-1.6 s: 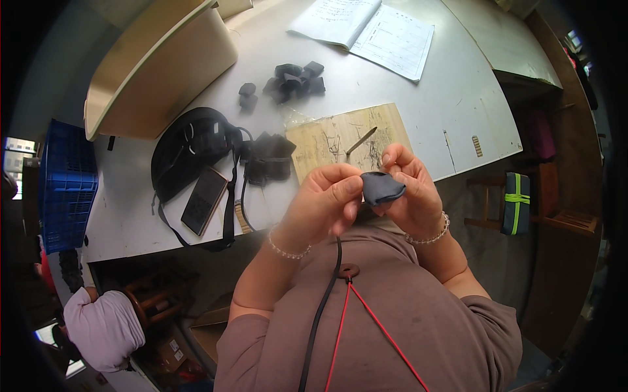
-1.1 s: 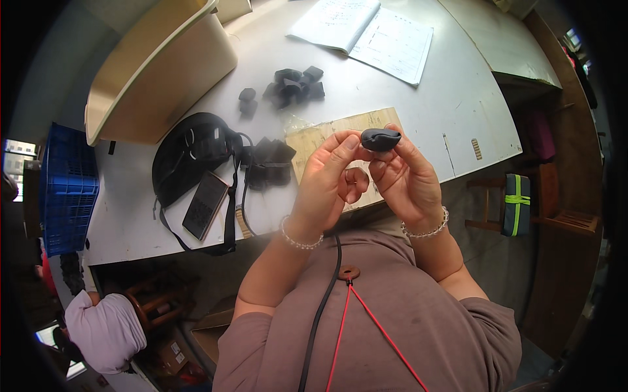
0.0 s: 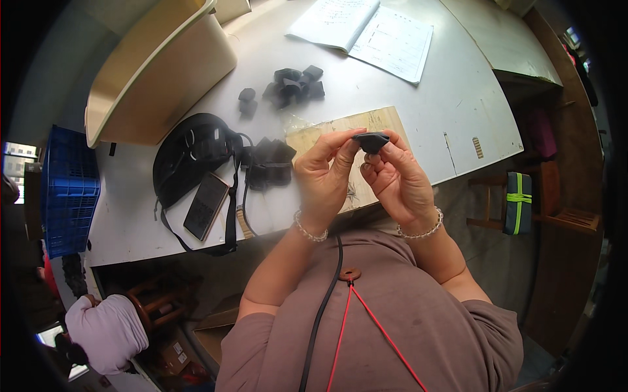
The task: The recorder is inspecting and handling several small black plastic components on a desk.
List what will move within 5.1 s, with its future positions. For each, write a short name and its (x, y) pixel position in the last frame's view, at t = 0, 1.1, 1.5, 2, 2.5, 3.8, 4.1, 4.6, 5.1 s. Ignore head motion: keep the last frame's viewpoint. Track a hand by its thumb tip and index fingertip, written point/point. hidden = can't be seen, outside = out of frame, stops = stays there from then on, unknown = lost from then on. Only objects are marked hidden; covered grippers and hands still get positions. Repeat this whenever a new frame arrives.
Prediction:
right hand: (391, 145)/(383, 132) (384, 140)/(379, 135) (375, 141)/(370, 141) (392, 142)/(376, 148) (382, 140)/(369, 151) (371, 148)/(372, 135) (369, 146)/(372, 132) (379, 142)/(381, 135) (384, 147)/(387, 140)

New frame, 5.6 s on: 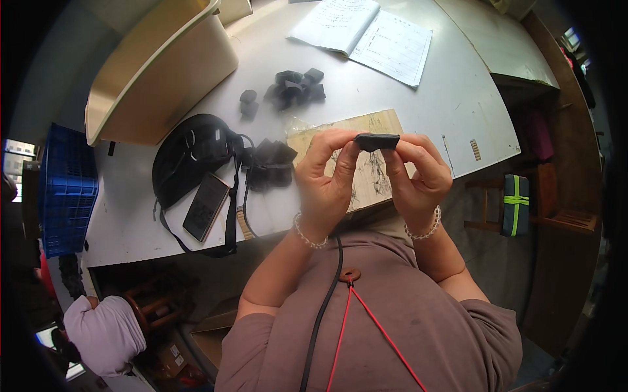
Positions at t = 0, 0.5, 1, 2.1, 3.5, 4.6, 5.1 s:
small black fabric sleeve: (377, 142) (345, 181) (279, 126) hidden hidden hidden hidden
small black fabric sleeve: hidden (283, 156) (283, 156) (322, 185) (335, 194) (333, 197) (343, 187)
left hand: (359, 147)/(360, 139) (344, 187)/(340, 176) (277, 135)/(282, 131) (312, 189)/(302, 176) (339, 195)/(328, 193) (334, 201)/(329, 193) (334, 186)/(326, 182)
right hand: (386, 150)/(389, 142) (356, 210)/(366, 185) (336, 196)/(337, 184) (347, 181)/(339, 165) (344, 202)/(347, 195) stops

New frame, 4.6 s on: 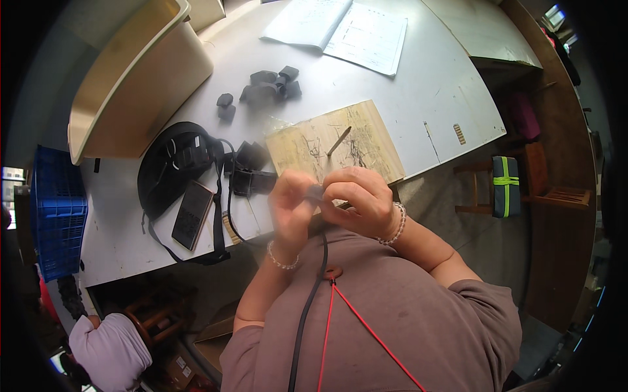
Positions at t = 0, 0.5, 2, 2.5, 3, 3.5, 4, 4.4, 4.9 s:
small black fabric sleeve: (315, 194) (324, 183) (344, 201) (343, 184) (339, 190) (366, 165) (357, 126) (365, 131) (348, 132)
left hand: (316, 198)/(311, 191) (316, 183)/(307, 179) (335, 208)/(337, 201) (332, 180)/(336, 176) (318, 188)/(323, 174) (337, 155)/(332, 137) (330, 124)/(327, 120) (336, 129)/(332, 123) (329, 131)/(337, 119)
right hand: (326, 196)/(332, 190) (328, 197)/(333, 190) (351, 195)/(349, 190) (358, 176)/(351, 185) (359, 173)/(352, 183) (377, 152)/(366, 170) (374, 117)/(368, 130) (374, 121)/(371, 133) (375, 124)/(366, 134)

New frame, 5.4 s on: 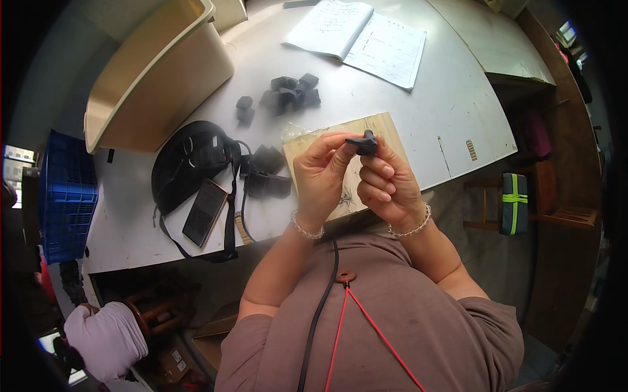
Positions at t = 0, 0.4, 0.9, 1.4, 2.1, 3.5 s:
left hand: (351, 148)/(356, 140) (346, 144)/(349, 140) (346, 146)/(345, 138) (347, 149)/(348, 143) (346, 152)/(348, 142) (341, 149)/(342, 142)
right hand: (381, 139)/(373, 147) (384, 136)/(373, 147) (381, 138)/(370, 141) (383, 144)/(371, 152) (387, 147)/(378, 155) (368, 150)/(373, 142)

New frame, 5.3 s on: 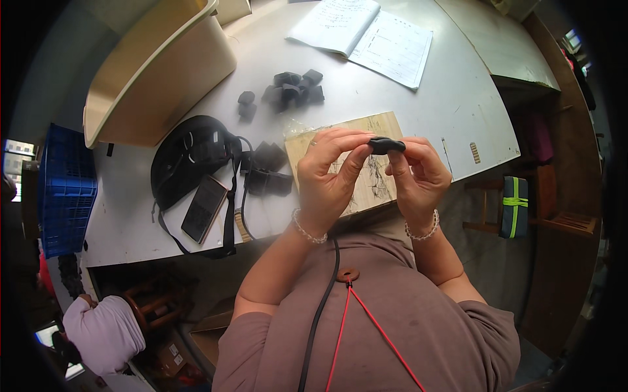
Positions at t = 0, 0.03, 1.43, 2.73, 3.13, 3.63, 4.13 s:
small black fabric sleeve: (386, 145) (387, 146) (354, 144) (337, 188) hidden hidden hidden
small black fabric sleeve: (280, 183) (280, 183) (280, 183) (280, 183) (280, 183) (281, 184) (324, 192)
left hand: (371, 150)/(369, 139) (371, 150)/(370, 139) (342, 149)/(342, 140) (325, 171)/(331, 172) (270, 70)/(272, 77) (279, 189)/(279, 176) (320, 193)/(314, 190)

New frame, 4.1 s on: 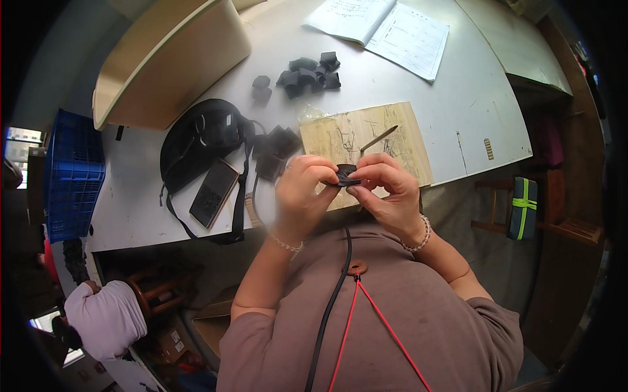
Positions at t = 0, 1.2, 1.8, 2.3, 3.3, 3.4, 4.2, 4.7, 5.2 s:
small black fabric sleeve: (342, 176) (366, 178) (375, 174) (370, 172) (374, 173) (377, 177) (371, 171) (376, 174) (368, 172)
left hand: (335, 179)/(330, 175) (360, 186)/(352, 171) (370, 186)/(367, 170) (361, 171)/(360, 173) (365, 175)/(371, 179) (369, 179)/(375, 186) (364, 182)/(366, 177) (365, 179)/(368, 176) (356, 172)/(364, 173)
right hand: (352, 190)/(355, 173) (370, 182)/(370, 184) (376, 173)/(378, 179) (373, 177)/(376, 177) (377, 181)/(384, 177) (381, 184)/(386, 180) (378, 180)/(375, 175) (387, 188)/(384, 185) (383, 179)/(390, 167)

